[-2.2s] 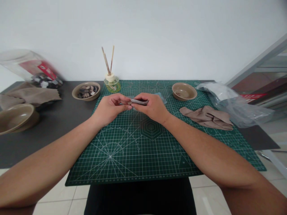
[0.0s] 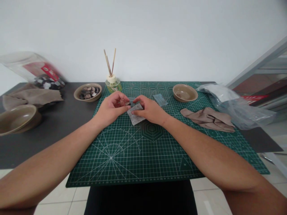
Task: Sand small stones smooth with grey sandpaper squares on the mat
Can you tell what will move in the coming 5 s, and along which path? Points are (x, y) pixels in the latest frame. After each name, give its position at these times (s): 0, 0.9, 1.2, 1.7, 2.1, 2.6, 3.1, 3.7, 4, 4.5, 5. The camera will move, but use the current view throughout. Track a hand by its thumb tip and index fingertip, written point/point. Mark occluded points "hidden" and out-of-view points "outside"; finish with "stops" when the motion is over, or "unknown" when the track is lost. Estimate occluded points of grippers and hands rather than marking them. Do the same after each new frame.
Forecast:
small dark stone: (128, 104) (131, 108) (131, 108) (131, 109) (131, 112) (132, 112) stops
left hand: (132, 108)/(126, 103) (135, 113)/(130, 108) (133, 113)/(130, 108) (134, 115)/(130, 110) (135, 117)/(132, 112) (133, 117)/(131, 111) (133, 117)/(131, 110) stops
right hand: (131, 113)/(133, 104) (133, 114)/(132, 107) (131, 116)/(132, 107) (131, 112)/(133, 111) (134, 113)/(134, 113) (134, 114)/(135, 113) (136, 115)/(135, 113) (135, 117)/(136, 116) stops

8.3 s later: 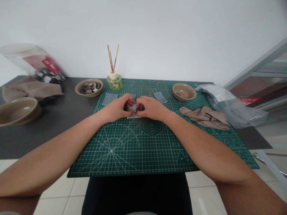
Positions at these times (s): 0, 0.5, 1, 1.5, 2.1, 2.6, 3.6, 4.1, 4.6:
small dark stone: (136, 110) (135, 110) (134, 109) (135, 109) (136, 110) (134, 110) (133, 108) (134, 107) (132, 105)
left hand: (135, 114)/(132, 105) (134, 114)/(132, 105) (135, 115)/(132, 106) (135, 114)/(132, 106) (135, 114)/(132, 106) (135, 114)/(133, 106) (134, 114)/(133, 109) (133, 111)/(136, 109) (134, 107)/(131, 105)
right hand: (138, 112)/(138, 112) (136, 114)/(138, 113) (135, 112)/(136, 112) (137, 111)/(137, 110) (137, 113)/(138, 112) (136, 113)/(137, 113) (135, 111)/(133, 106) (140, 108)/(136, 103) (139, 110)/(139, 105)

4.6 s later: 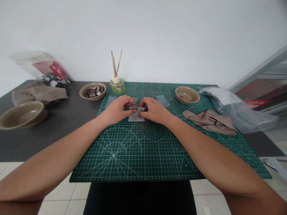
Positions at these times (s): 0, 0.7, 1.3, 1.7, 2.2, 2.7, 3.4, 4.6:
grey sandpaper square: (137, 115) (140, 104) (138, 103) stops
small dark stone: (135, 108) (134, 103) (133, 101) (133, 100) (132, 101) hidden hidden (131, 99)
left hand: (136, 110)/(134, 108) (136, 105)/(131, 104) (136, 104)/(131, 102) (135, 103)/(130, 101) (135, 104)/(129, 102) (133, 105)/(130, 102) (133, 106)/(129, 104) (134, 104)/(128, 101)
right hand: (141, 113)/(141, 108) (139, 106)/(132, 103) (139, 104)/(127, 97) (142, 104)/(128, 96) (141, 105)/(127, 96) (139, 106)/(127, 96) (138, 107)/(125, 97) (138, 105)/(129, 94)

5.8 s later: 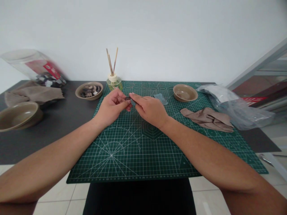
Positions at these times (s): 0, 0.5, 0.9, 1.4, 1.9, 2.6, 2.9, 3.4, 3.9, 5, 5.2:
grey sandpaper square: (134, 102) (134, 102) (135, 102) (138, 102) (140, 101) (141, 102) (141, 102) (141, 102) (140, 102) (141, 100) (142, 100)
small dark stone: (128, 99) (129, 99) (128, 98) (129, 99) (131, 100) (132, 104) (132, 103) (132, 104) (131, 104) (131, 100) (132, 99)
left hand: (132, 103)/(124, 100) (133, 104)/(126, 100) (133, 103)/(126, 99) (134, 105)/(129, 97) (134, 106)/(130, 100) (136, 108)/(132, 103) (134, 108)/(131, 102) (135, 109)/(131, 103) (135, 109)/(131, 103) (135, 105)/(130, 99) (134, 100)/(130, 99)
right hand: (137, 104)/(127, 95) (137, 104)/(126, 96) (137, 103)/(128, 96) (137, 102)/(129, 96) (134, 102)/(130, 99) (132, 106)/(132, 103) (132, 103)/(132, 102) (131, 105)/(131, 103) (131, 105)/(131, 102) (134, 100)/(134, 99) (136, 98)/(136, 97)

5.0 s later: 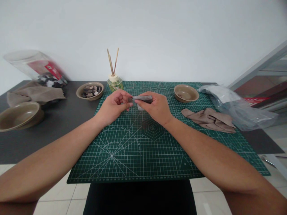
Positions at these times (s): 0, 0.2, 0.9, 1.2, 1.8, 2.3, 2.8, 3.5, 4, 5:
grey sandpaper square: (142, 100) (143, 100) (141, 103) (141, 104) (141, 104) (142, 103) (142, 103) (143, 102) (139, 117) (138, 120)
small dark stone: (132, 100) (132, 99) (133, 104) (132, 105) (132, 105) (132, 104) (132, 104) (132, 104) (131, 101) (134, 112)
left hand: (136, 105)/(130, 99) (134, 100)/(131, 99) (136, 109)/(130, 103) (136, 110)/(130, 103) (136, 110)/(128, 105) (137, 109)/(128, 104) (136, 109)/(128, 105) (136, 108)/(128, 104) (134, 105)/(128, 99) (136, 115)/(135, 111)
right hand: (135, 100)/(135, 99) (136, 98)/(137, 97) (133, 105)/(134, 105) (132, 105)/(135, 106) (131, 106)/(134, 106) (132, 105)/(134, 104) (130, 105)/(136, 104) (132, 104)/(138, 103) (139, 107)/(138, 103) (135, 114)/(137, 113)

